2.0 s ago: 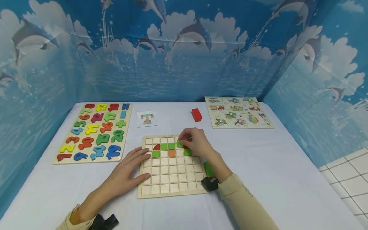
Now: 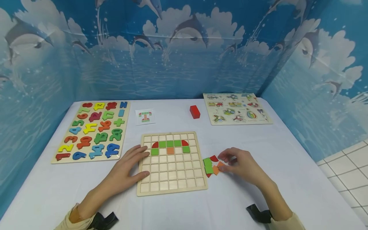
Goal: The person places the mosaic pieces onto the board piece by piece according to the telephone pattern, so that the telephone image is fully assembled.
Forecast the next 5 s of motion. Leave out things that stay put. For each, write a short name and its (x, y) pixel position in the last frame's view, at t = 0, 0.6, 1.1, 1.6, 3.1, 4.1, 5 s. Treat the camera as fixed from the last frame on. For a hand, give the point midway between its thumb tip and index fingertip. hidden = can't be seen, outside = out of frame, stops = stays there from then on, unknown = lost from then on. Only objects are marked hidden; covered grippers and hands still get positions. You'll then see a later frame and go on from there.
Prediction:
orange square tile: (221, 165) (221, 164) (191, 151) (171, 157) stops
green square tile: (208, 166) (208, 166) (208, 166) hidden hidden (208, 158) (180, 172)
right hand: (224, 164) (226, 164) (197, 150) (177, 154) (195, 152) (211, 160) (185, 170)

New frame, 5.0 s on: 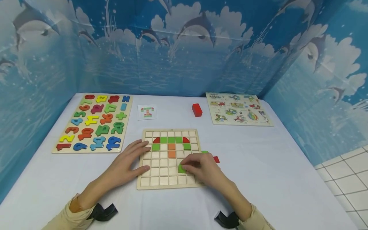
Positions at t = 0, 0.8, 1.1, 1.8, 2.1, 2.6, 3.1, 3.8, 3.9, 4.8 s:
red quarter-circle tile: (216, 159) hidden hidden (216, 159) (217, 158) (217, 150) (216, 149) (199, 154) (193, 157) (180, 162)
right hand: (187, 167) (194, 159) (205, 151) (220, 159) (220, 161) (218, 153) (218, 150) (207, 154) (203, 155) (188, 162)

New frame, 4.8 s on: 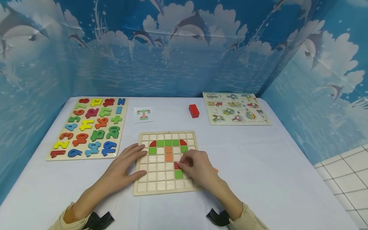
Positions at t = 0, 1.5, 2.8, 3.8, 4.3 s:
green square tile: hidden (200, 157) (169, 175) stops
right hand: (185, 165) (206, 156) (173, 177) (216, 167) (219, 172)

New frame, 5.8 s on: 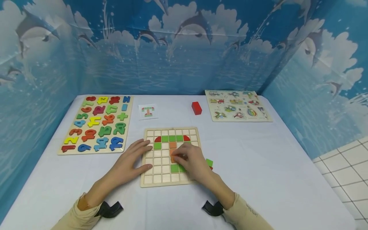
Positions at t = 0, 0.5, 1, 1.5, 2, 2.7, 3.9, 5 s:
green square tile: (209, 163) (209, 163) (209, 163) (209, 163) (209, 163) (205, 158) (166, 169) (166, 169)
right hand: (178, 158) (176, 161) (180, 158) (187, 154) (212, 155) (208, 159) (169, 170) (204, 163)

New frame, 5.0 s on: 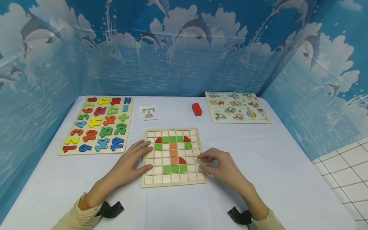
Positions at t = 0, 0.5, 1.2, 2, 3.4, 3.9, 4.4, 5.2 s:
red quarter-circle tile: hidden (209, 168) (209, 159) (168, 159) hidden (166, 161) stops
right hand: (204, 163) (214, 169) (210, 162) (173, 155) (168, 172) (183, 147) (181, 151) (180, 149)

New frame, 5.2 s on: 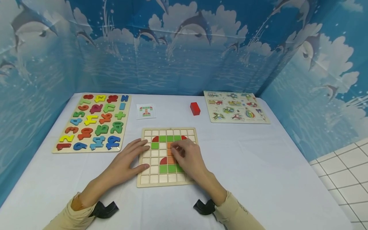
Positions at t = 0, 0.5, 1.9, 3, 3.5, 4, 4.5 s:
right hand: (177, 148) (179, 148) (190, 139) (175, 138) (164, 140) (159, 142) (159, 149)

